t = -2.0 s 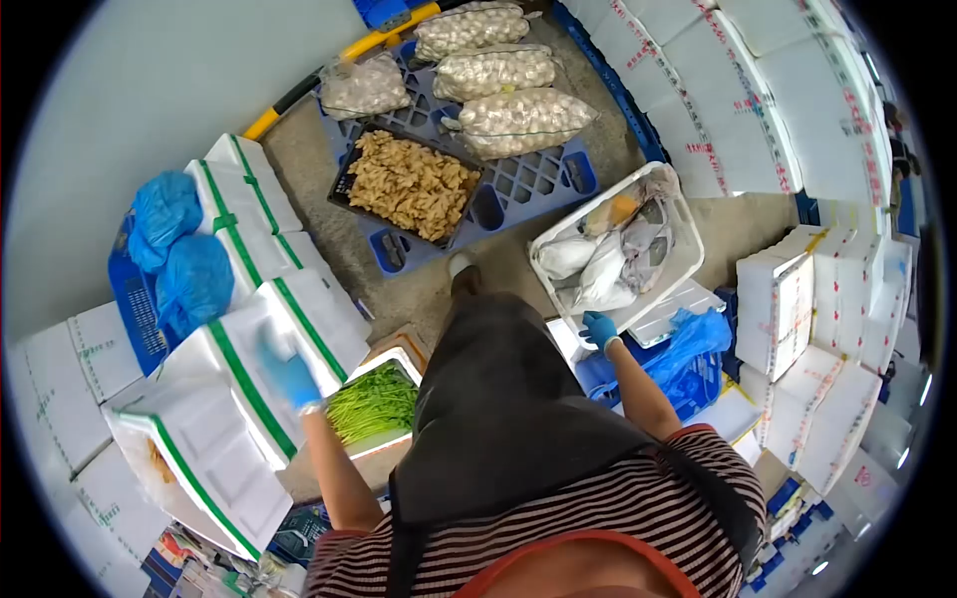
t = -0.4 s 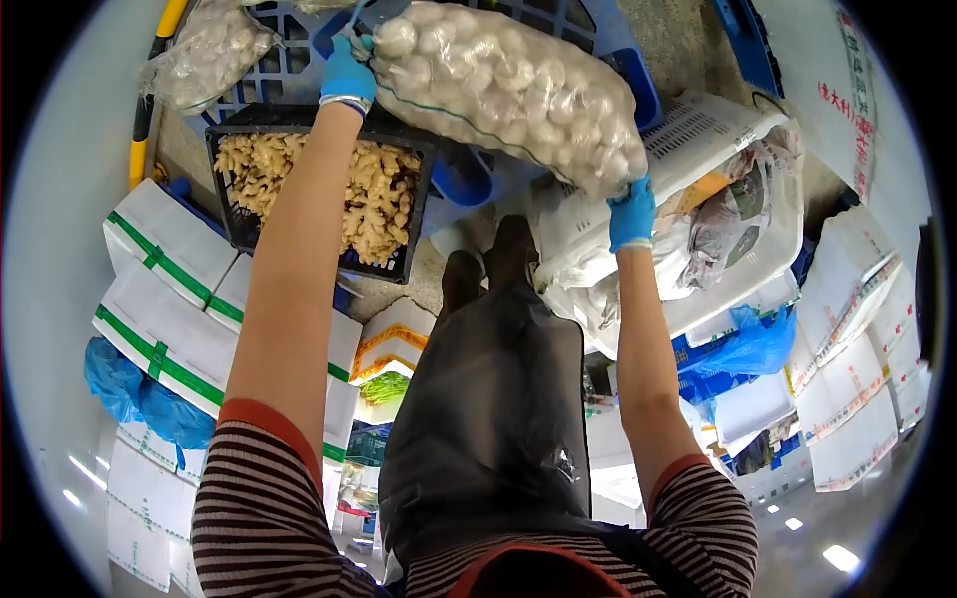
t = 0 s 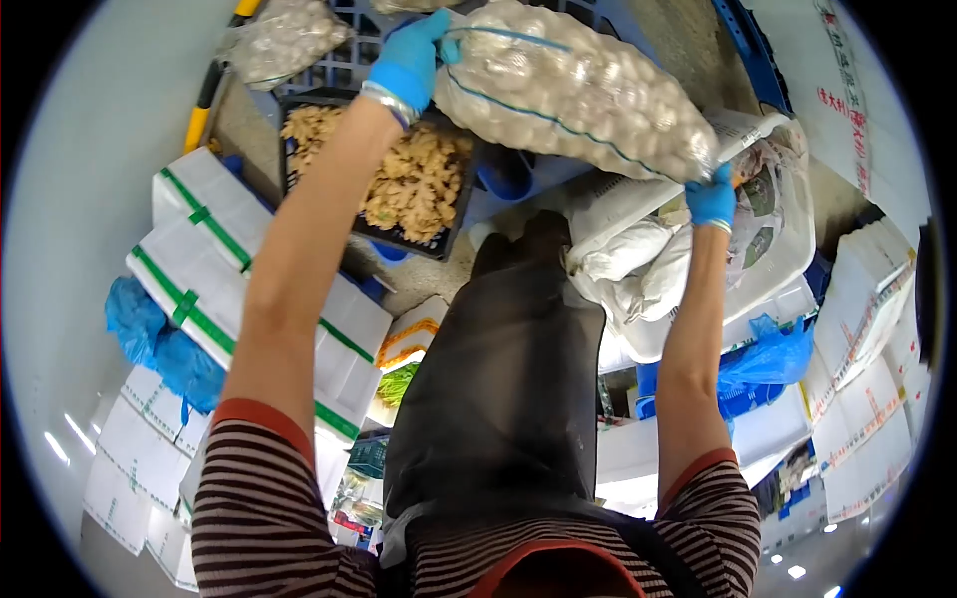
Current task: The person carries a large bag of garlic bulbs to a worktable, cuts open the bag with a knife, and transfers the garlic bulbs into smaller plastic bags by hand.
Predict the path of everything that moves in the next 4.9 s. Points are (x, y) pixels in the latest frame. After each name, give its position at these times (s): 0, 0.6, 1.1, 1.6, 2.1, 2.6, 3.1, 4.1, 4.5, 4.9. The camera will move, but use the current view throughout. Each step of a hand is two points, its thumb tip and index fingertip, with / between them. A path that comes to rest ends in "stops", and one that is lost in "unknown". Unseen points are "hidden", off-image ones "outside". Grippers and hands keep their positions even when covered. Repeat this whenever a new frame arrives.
large mesh bag of garlic: (571, 93) outside outside outside outside (369, 575) (335, 552) (289, 544) (275, 533) (260, 524)
left hand: (433, 20)/(447, 28) (241, 572)/(261, 573) outside outside outside (389, 578)/(391, 577) (346, 551)/(348, 549) (310, 547)/(311, 546) (297, 537)/(297, 535) (284, 531)/(284, 530)
right hand: (714, 160)/(702, 151) (758, 520)/(749, 480) (499, 593)/(496, 550) (412, 580)/(419, 557) (388, 561)/(391, 550) (327, 536)/(330, 530) (310, 527)/(311, 521) (271, 518)/(273, 517) (261, 511)/(262, 511) (251, 507)/(253, 506)

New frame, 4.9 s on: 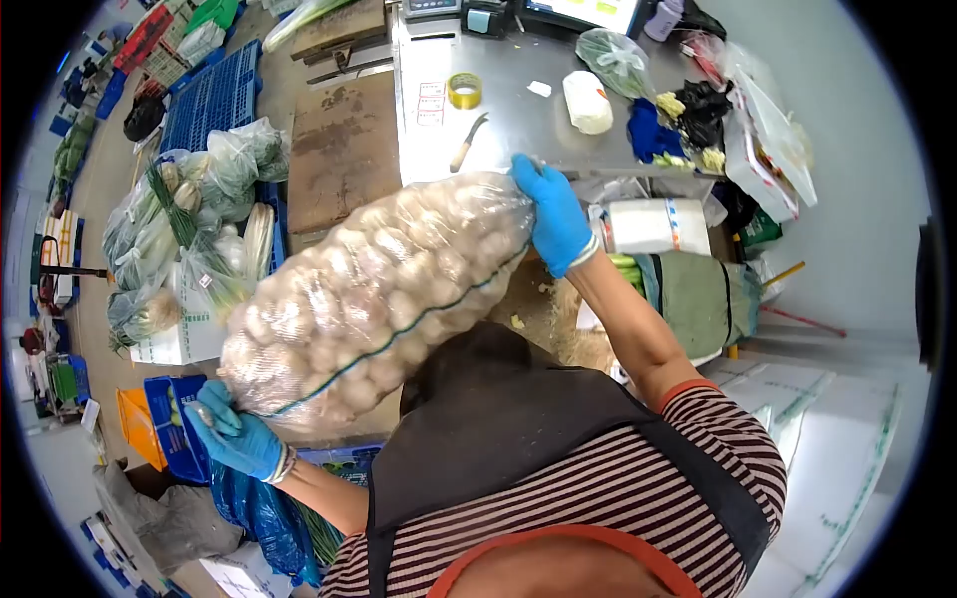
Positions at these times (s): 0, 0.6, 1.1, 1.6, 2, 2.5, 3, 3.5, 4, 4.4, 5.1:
large mesh bag of garlic: (377, 296) (429, 82) (578, 89) (580, 72) (547, 71) (542, 88) (545, 93) (536, 82) (541, 88) (530, 83) (531, 62)
roll of yellowish tape: (465, 91) (465, 91) (465, 91) (465, 91) (465, 91) (473, 55) stops
left hand: (189, 407)/(216, 431) (288, 135)/(299, 153) (502, 80)/(507, 92) (481, 40)/(489, 44) (447, 58)/(447, 54) (467, 55)/(467, 54) (441, 103)/(443, 107) (475, 132)/(451, 136) (476, 82)/(456, 86) (462, 98)/(458, 109) (438, 73)/(441, 75)
right hand: (519, 164)/(505, 176) (546, 58)/(536, 67) (687, 89)/(676, 90) (667, 59)/(660, 65) (608, 71)/(621, 59) (595, 67)/(598, 54) (602, 75)/(607, 63) (582, 45)/(588, 34) (634, 85)/(636, 97) (621, 67)/(636, 60) (458, 13)/(462, 5)

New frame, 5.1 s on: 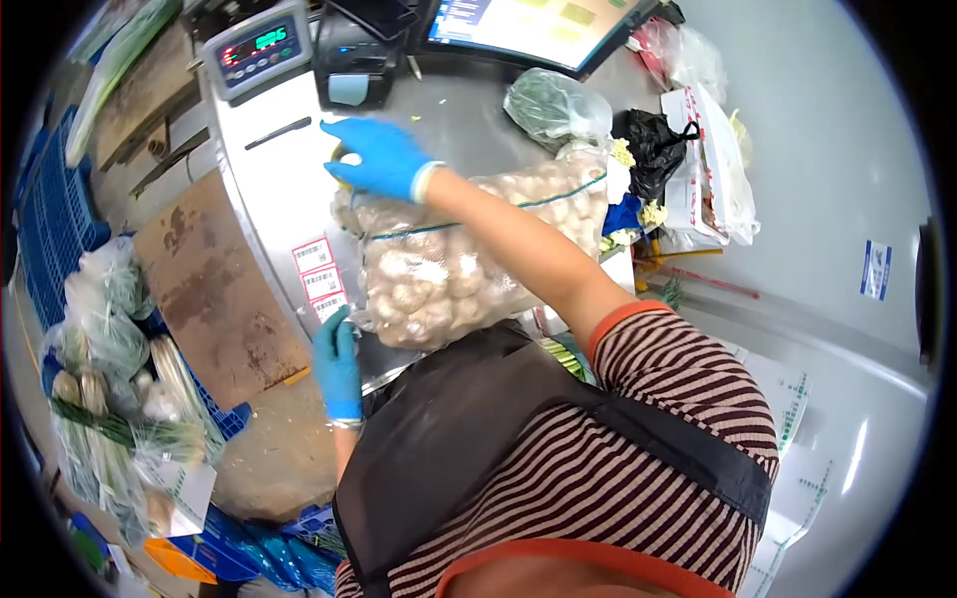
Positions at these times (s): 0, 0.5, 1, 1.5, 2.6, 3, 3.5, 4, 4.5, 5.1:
large mesh bag of garlic: (476, 254) (517, 251) (558, 269) (515, 243) (496, 254) (499, 261) stops
curved knife with wooden handle: hidden hidden (604, 227) hidden (463, 339) (423, 323) (432, 318) (399, 390) (414, 348) (413, 338)
left hand: (346, 325)/(346, 312) (554, 195)/(540, 176) (580, 251)/(566, 215) (527, 274)/(527, 224) (402, 235)/(395, 220) (380, 231)/(382, 227) (377, 227)/(380, 225) (385, 228)/(383, 226) (369, 234)/(368, 237) (364, 239)/(367, 235)
right hand: (330, 171)/(328, 127) (605, 180)/(603, 190) (634, 245)/(620, 253) (608, 235)/(605, 224) (441, 318)/(432, 316) (411, 309)/(415, 314) (413, 302)/(407, 314) (368, 370)/(369, 387) (399, 327)/(396, 328) (400, 317)/(392, 323)

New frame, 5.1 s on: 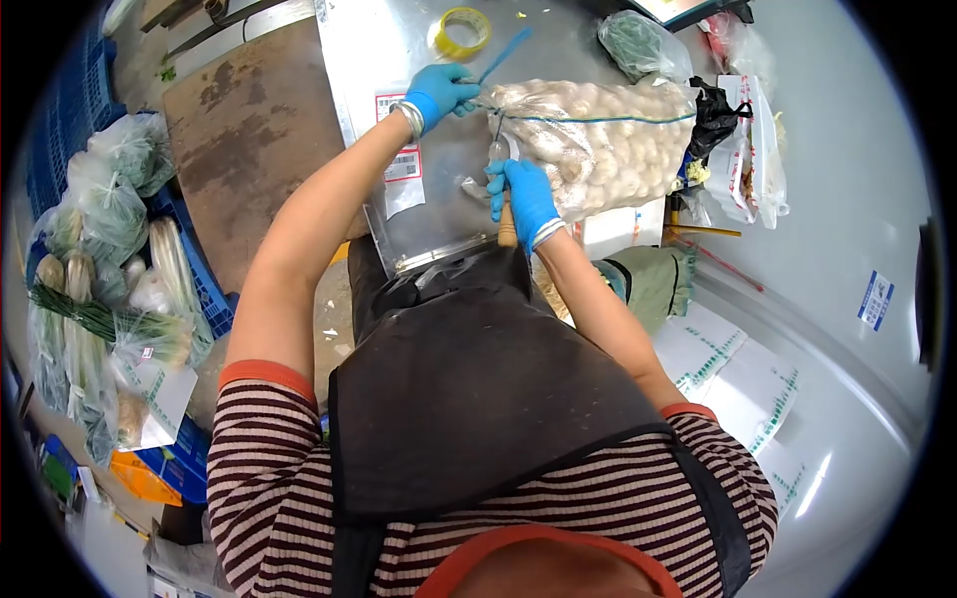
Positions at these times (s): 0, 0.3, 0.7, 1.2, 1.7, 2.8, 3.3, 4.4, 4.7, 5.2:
curved knife with wooden handle: (507, 194) (525, 187) (492, 175) (526, 247) hidden (505, 203) (504, 201) (505, 201) (504, 201) (458, 266)
left hand: (477, 87)/(476, 88) (479, 85)/(479, 86) (496, 92)/(494, 85) (484, 152)/(484, 158) (493, 189)/(498, 190) (408, 217)/(414, 211) (390, 211)/(397, 206) (359, 218)/(368, 212) (363, 212)/(373, 205) (354, 211)/(364, 203)
right hand: (504, 165)/(491, 171) (513, 153)/(493, 160) (479, 141)/(468, 150) (509, 224)/(505, 243) (533, 232)/(518, 222) (499, 221)/(499, 219) (497, 217)/(502, 215) (497, 213)/(504, 214) (493, 209)/(493, 212) (437, 246)/(423, 256)

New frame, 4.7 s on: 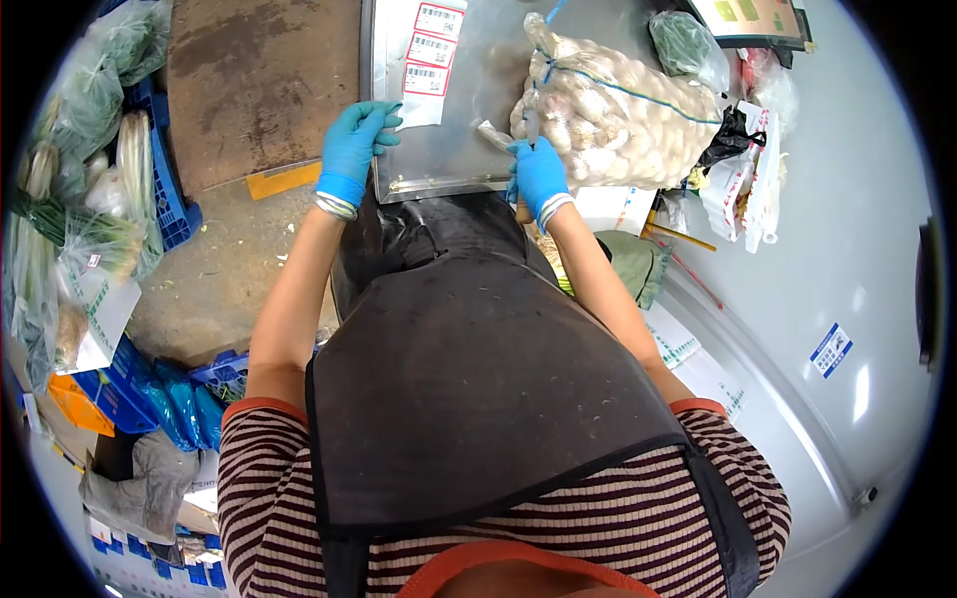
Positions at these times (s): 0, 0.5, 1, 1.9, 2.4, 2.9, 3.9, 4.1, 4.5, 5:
large mesh bag of garlic: (616, 115) (616, 115) (616, 115) (616, 115) (616, 115) (616, 115) (622, 125) (658, 156) (616, 128) (610, 130)
curved knife with wooden handle: (531, 142) (470, 195) (530, 151) (510, 159) (528, 192) (524, 178) (544, 206) (537, 207) (542, 224) (505, 171)
left hand: (382, 110)/(392, 107) (373, 106)/(384, 101) (357, 109)/(371, 101) (371, 112)/(383, 105) (419, 81)/(427, 76) (388, 116)/(399, 110) (531, 131)/(517, 133) (589, 96)/(588, 108) (516, 163)/(509, 149) (492, 166)/(487, 163)
right hand: (519, 147)/(515, 150) (453, 168)/(433, 176) (521, 154)/(511, 159) (484, 132)/(493, 144) (517, 163)/(494, 173) (517, 160)/(498, 164) (541, 215)/(524, 221) (540, 220)/(524, 222) (538, 243)/(528, 227) (503, 185)/(508, 182)

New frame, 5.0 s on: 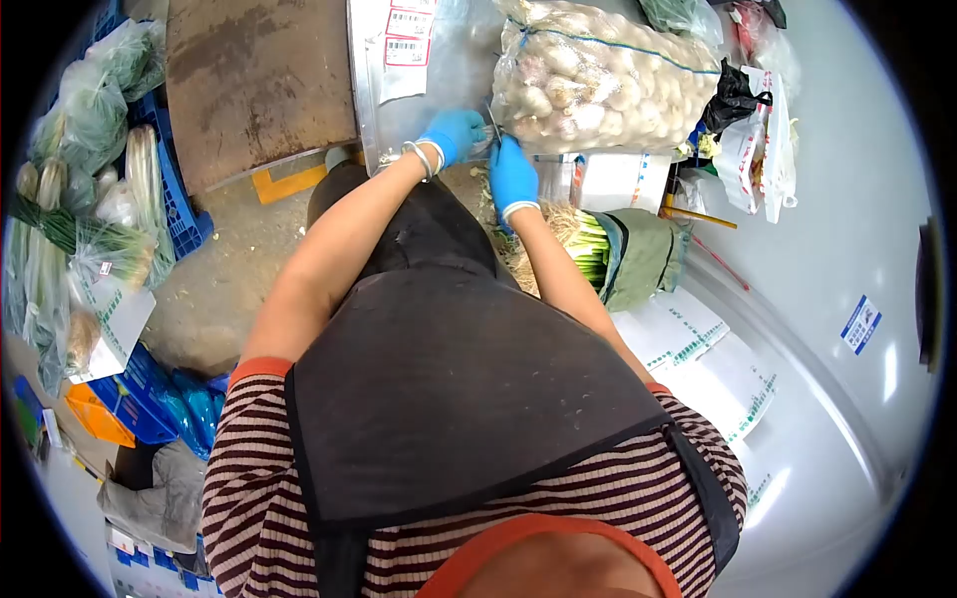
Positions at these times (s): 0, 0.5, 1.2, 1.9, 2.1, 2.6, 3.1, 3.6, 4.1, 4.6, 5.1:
large mesh bag of garlic: (601, 82) (605, 84) (608, 82) (605, 76) (607, 79) (617, 80) (622, 81) (616, 74) (614, 79) (621, 92) (622, 80)
curved knife with wooden handle: (496, 135) (495, 132) (488, 131) (487, 131) (501, 155) (541, 169) (514, 50) (512, 32) (478, 56) (501, 50) (607, 100)
left hand: (483, 130)/(479, 130) (489, 135)/(475, 137) (483, 136)/(471, 137) (485, 145)/(473, 146) (485, 148)/(472, 148) (468, 141)/(463, 116) (504, 3)/(486, 20) (508, 17)/(485, 24) (507, 25)/(476, 36) outside/(478, 6) (526, 67)/(516, 85)
right hand: (496, 148)/(502, 146) (488, 148)/(495, 151) (493, 151)/(497, 149) (491, 154)/(495, 150) (507, 176)/(509, 172) (531, 186)/(538, 175) (495, 50)/(494, 56) (502, 32)/(477, 26) (458, 69)/(466, 66) (491, 66)/(482, 77) (593, 97)/(579, 98)

